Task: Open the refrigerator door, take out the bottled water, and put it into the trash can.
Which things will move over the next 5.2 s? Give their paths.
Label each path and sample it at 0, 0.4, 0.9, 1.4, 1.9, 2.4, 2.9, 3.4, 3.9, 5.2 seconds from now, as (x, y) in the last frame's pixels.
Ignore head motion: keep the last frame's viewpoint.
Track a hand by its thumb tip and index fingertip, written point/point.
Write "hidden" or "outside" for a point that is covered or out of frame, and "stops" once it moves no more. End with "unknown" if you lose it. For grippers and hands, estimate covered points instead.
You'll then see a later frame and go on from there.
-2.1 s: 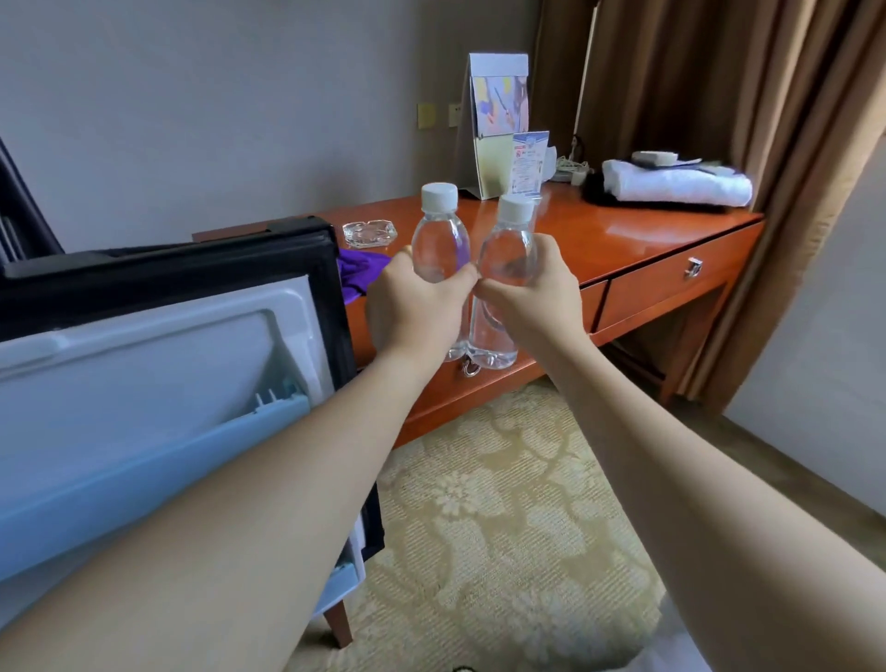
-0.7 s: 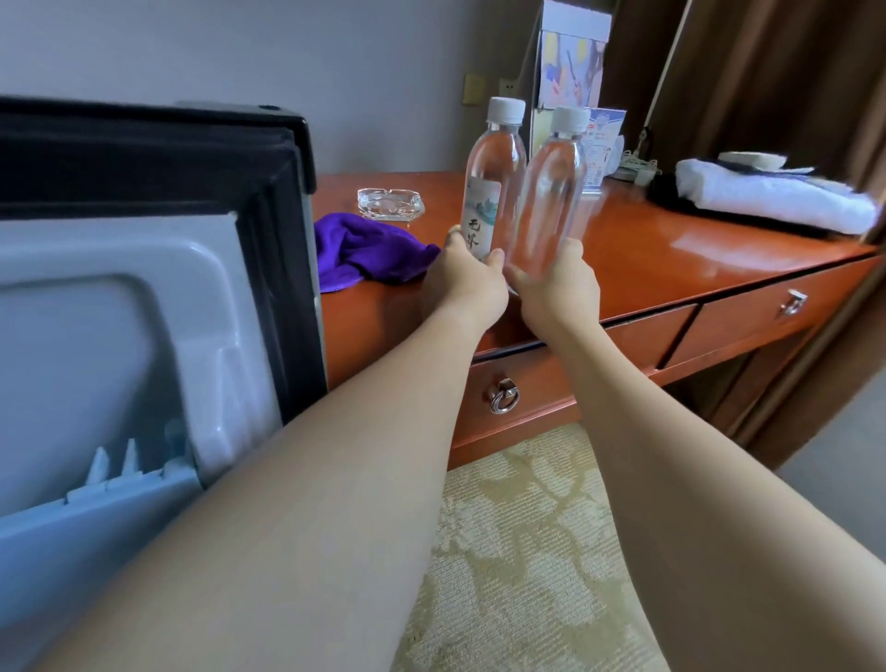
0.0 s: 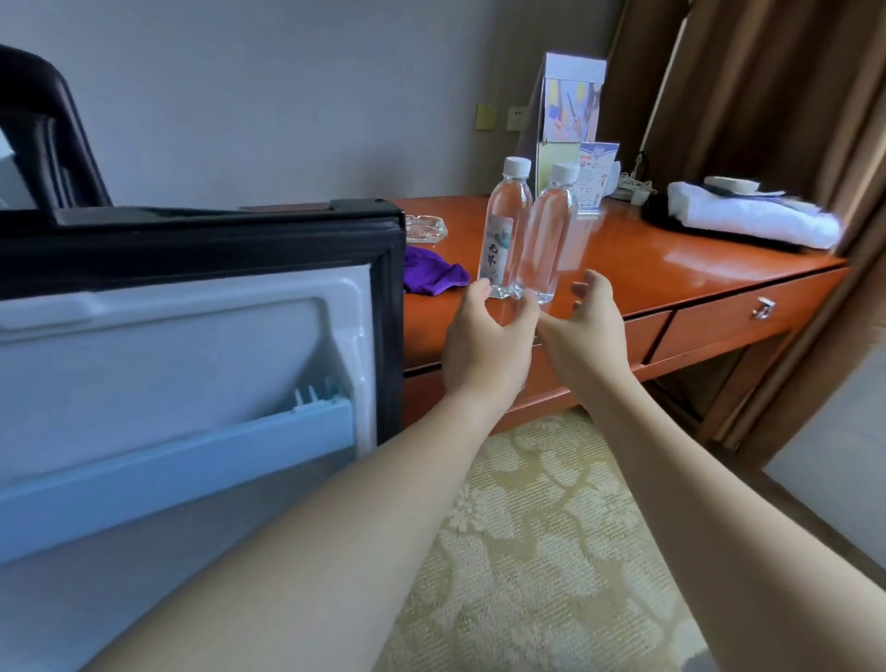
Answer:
left hand: (531, 288)/(490, 275) (450, 343)/(409, 311) outside unknown
right hand: (526, 300)/(577, 268) (445, 360)/(533, 290) outside unknown

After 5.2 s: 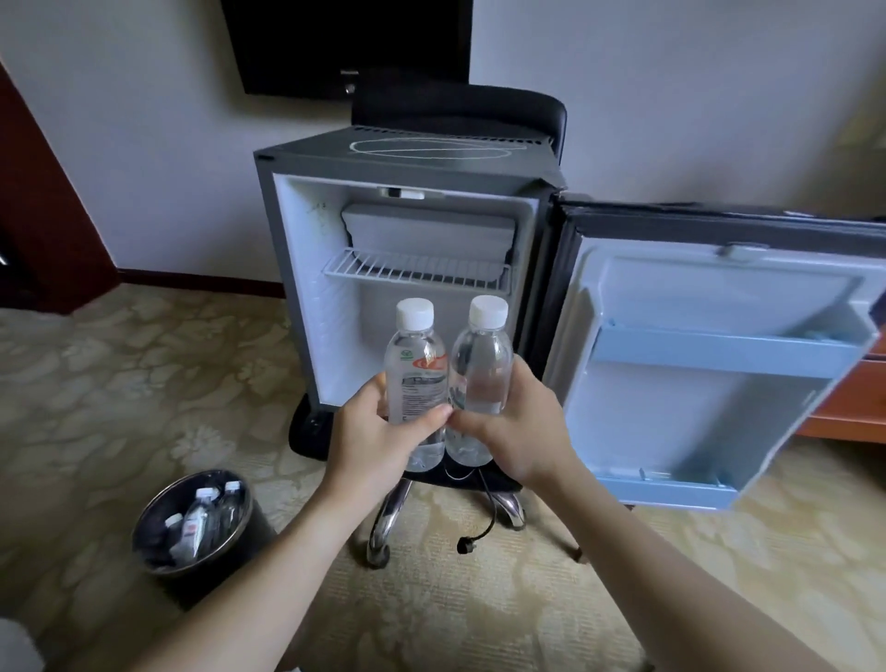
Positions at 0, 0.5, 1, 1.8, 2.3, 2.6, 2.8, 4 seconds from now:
clear water bottle with red-marked label: (417, 384) (582, 398) outside outside outside outside outside outside
clear water bottle with white cap: (479, 381) (700, 412) outside outside outside outside outside outside
left hand: (447, 410)/(425, 400) (604, 433)/(576, 405) outside/(870, 426) outside outside outside outside outside
right hand: (444, 415)/(475, 375) (602, 436)/(645, 394) outside outside outside outside outside outside

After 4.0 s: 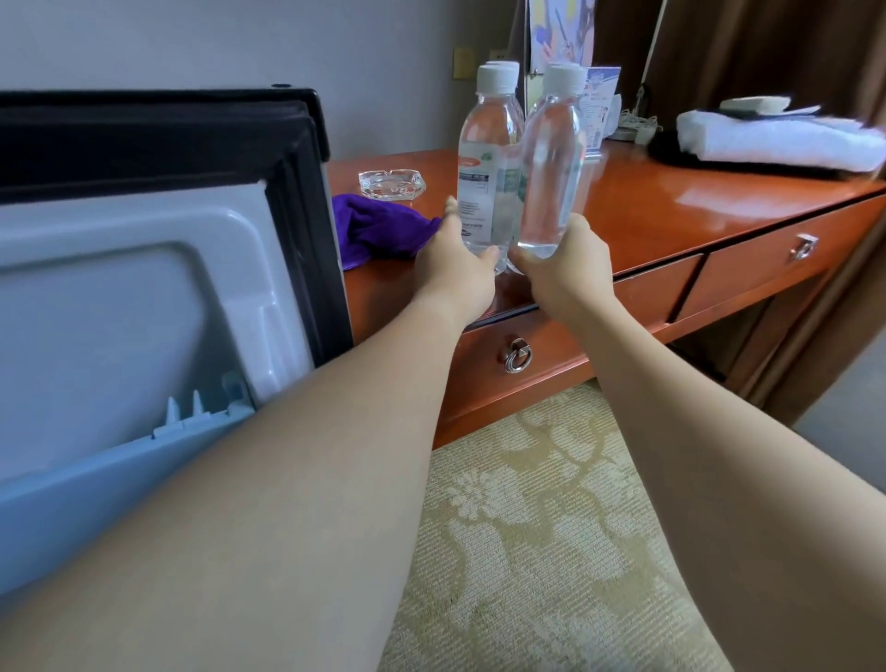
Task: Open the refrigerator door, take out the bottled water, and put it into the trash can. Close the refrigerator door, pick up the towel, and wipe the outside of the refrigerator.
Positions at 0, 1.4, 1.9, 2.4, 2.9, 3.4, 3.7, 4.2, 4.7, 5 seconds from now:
clear water bottle with red-marked label: (489, 173) (468, 177) stops
mini refrigerator door: (118, 388) (118, 388) (162, 493) (182, 520) (176, 567) (166, 613) (143, 666) outside outside outside

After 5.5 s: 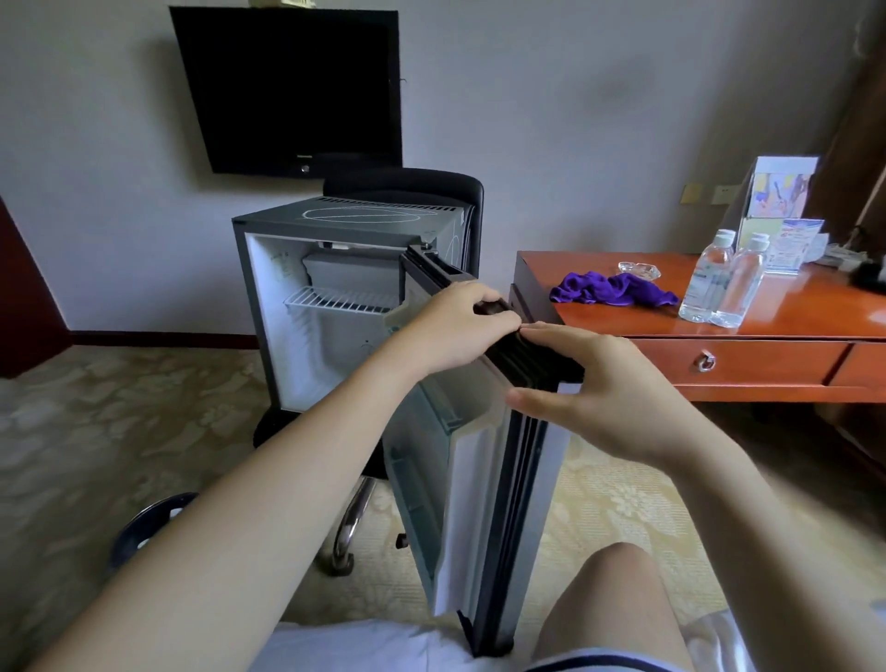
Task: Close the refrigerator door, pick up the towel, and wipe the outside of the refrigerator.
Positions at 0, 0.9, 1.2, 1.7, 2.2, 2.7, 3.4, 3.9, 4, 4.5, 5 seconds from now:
mini refrigerator door: (464, 443) (472, 451) (482, 448) (451, 436) (424, 418) (413, 395) (401, 365) (404, 355) (405, 351) (402, 354) (360, 344)
left hand: (518, 310)/(506, 293) (500, 310)/(496, 308) (507, 307)/(503, 311) (442, 290)/(462, 298) (404, 310)/(410, 308) (331, 301)/(339, 296) (291, 281)/(303, 271) (287, 262)/(303, 246) (286, 259)/(303, 245) (327, 244)/(325, 241) (461, 244)/(454, 236)
right hand: (511, 391)/(508, 336) (474, 372)/(484, 318) (470, 369)/(480, 319) (418, 348)/(430, 306) (375, 337)/(388, 289) (360, 301)/(360, 278) (325, 273)/(334, 257) (320, 262)/(331, 251) (321, 260)/(331, 251) (335, 254)/(330, 245) (465, 250)/(481, 235)

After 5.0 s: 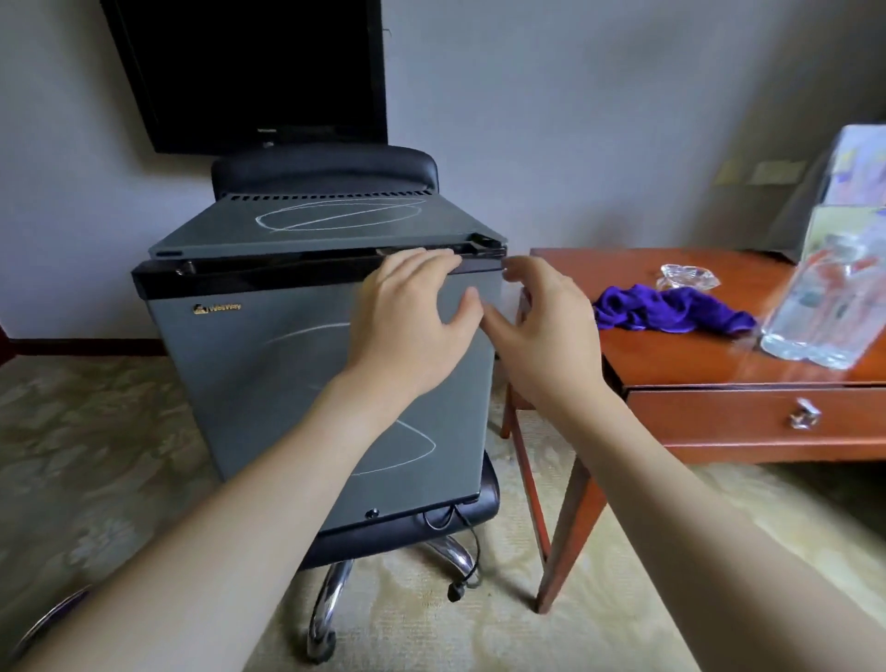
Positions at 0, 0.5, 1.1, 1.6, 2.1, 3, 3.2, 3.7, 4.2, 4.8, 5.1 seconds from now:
purple towel: (671, 310) (671, 310) (671, 310) (651, 308) (638, 325) (533, 379) (455, 419) (400, 444) (372, 452) (414, 452) (402, 486)
left hand: (471, 287)/(456, 264) (626, 319)/(610, 292) (645, 333)/(631, 316) (629, 319)/(610, 289) (615, 328)/(612, 310) (495, 289)/(524, 252) (436, 293)/(497, 257) (347, 306)/(353, 333) (337, 316)/(348, 342) (305, 349)/(306, 391) (297, 329)/(381, 400)
right hand: (477, 293)/(502, 263) (671, 327)/(700, 304) (655, 344)/(687, 323) (638, 324)/(665, 291) (646, 328)/(656, 324) (568, 299)/(558, 314) (484, 315)/(493, 305) (402, 361)/(426, 372) (399, 450)/(396, 500) (456, 316)/(455, 306) (450, 263)/(437, 246)

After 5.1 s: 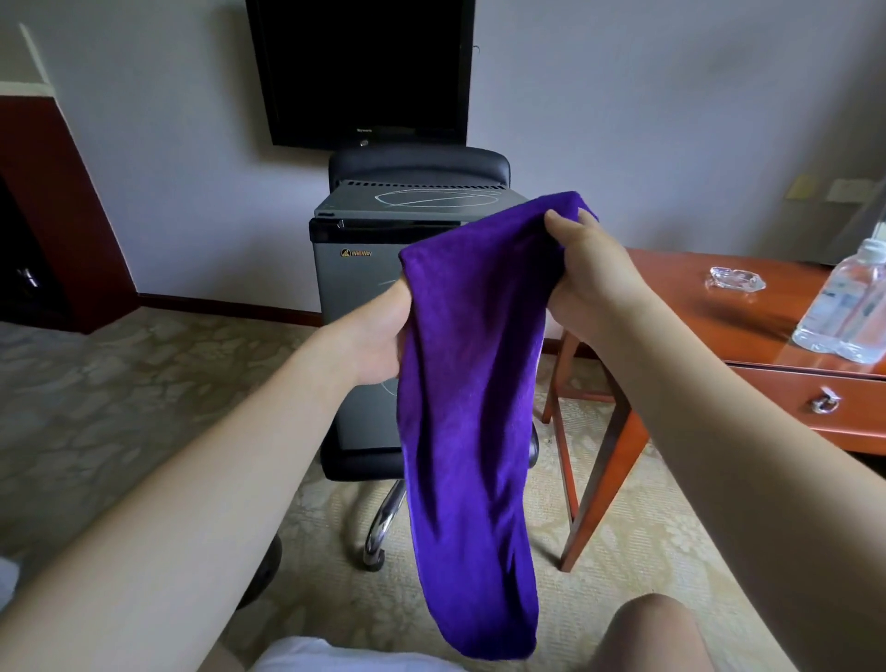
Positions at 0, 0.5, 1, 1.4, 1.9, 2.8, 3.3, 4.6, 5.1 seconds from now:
purple towel: (471, 402) (450, 395) (461, 398) (471, 412) (450, 436) (437, 417) (430, 391) (409, 413) (394, 406)
left hand: (443, 251)/(480, 309) (412, 188)/(472, 242) (406, 255)/(452, 293) (470, 347)/(480, 360) (453, 323)/(463, 342) (409, 278)/(398, 326) (388, 243)/(388, 296) (297, 289)/(276, 326) (282, 292)/(291, 311)
right hand: (539, 218)/(532, 207) (491, 313)/(446, 359) (485, 298)/(446, 310) (483, 309)/(462, 312) (466, 359)/(440, 372) (467, 325)/(460, 341) (486, 335)/(455, 333) (515, 356)/(519, 359) (514, 329)/(514, 331)

